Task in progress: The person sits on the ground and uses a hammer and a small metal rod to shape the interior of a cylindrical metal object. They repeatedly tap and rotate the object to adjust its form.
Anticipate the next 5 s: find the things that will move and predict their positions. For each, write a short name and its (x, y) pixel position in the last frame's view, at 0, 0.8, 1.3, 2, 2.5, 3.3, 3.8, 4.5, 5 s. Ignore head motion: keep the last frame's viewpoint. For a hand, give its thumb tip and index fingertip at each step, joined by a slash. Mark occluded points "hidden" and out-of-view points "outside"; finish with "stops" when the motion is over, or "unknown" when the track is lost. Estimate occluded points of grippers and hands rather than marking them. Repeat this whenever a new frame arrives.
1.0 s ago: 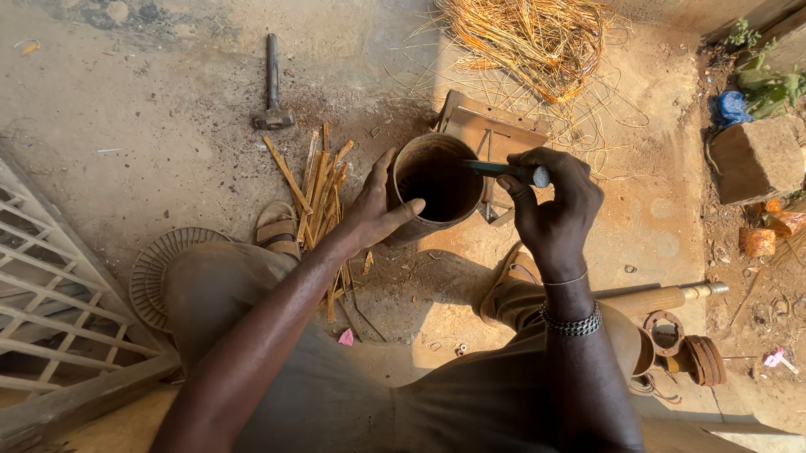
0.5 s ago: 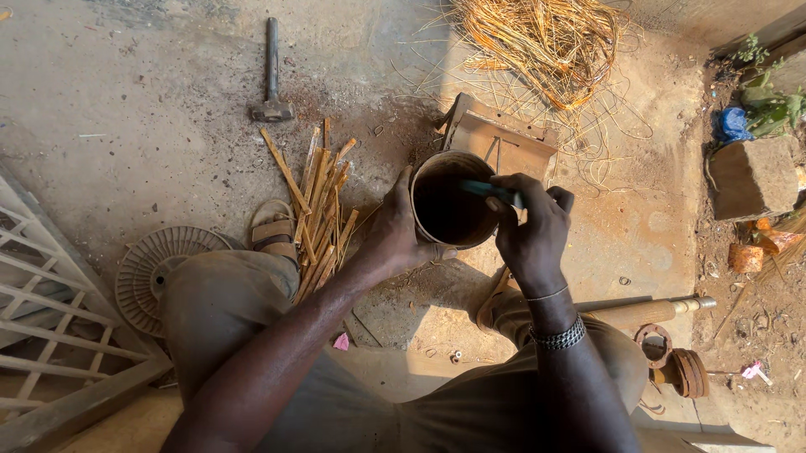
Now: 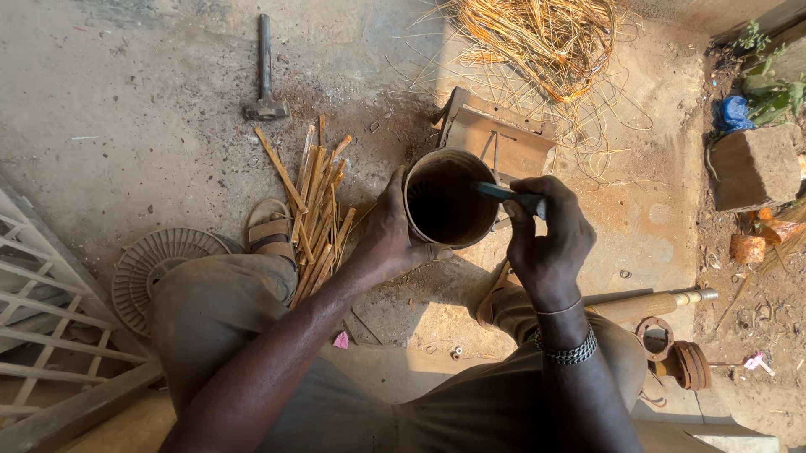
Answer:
blue metal chisel: (502, 194) (488, 189) (478, 191) (484, 191) (482, 176) (477, 176) (471, 183) (497, 182) (495, 191)
right hand: (504, 193)/(522, 183) (503, 189)/(520, 183) (493, 197)/(509, 194) (481, 196)/(500, 167) (465, 176)/(503, 154) (474, 180)/(507, 161) (472, 190)/(494, 168) (498, 183)/(531, 167) (498, 193)/(528, 184)

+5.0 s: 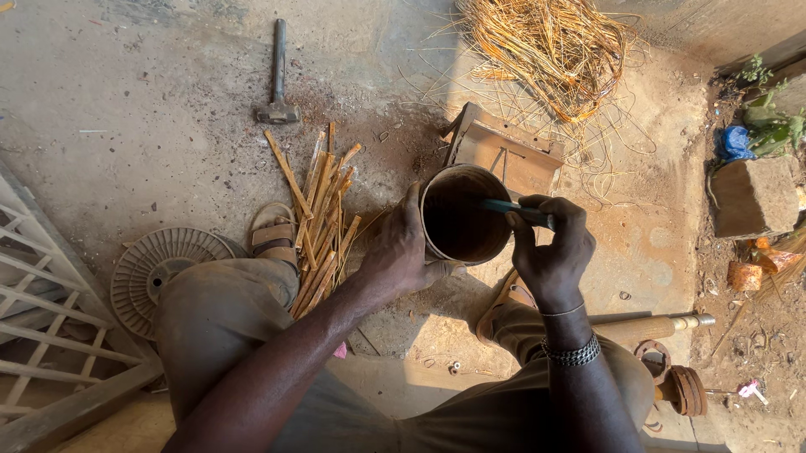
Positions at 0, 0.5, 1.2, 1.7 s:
blue metal chisel: (509, 209) (462, 263) (464, 256) (478, 280)
left hand: (456, 274)/(411, 186) (443, 265)/(410, 175) (415, 204)/(398, 163) (425, 211)/(407, 167)
right hand: (510, 211)/(542, 205) (453, 315)/(468, 307) (449, 315)/(458, 297) (459, 324)/(484, 309)

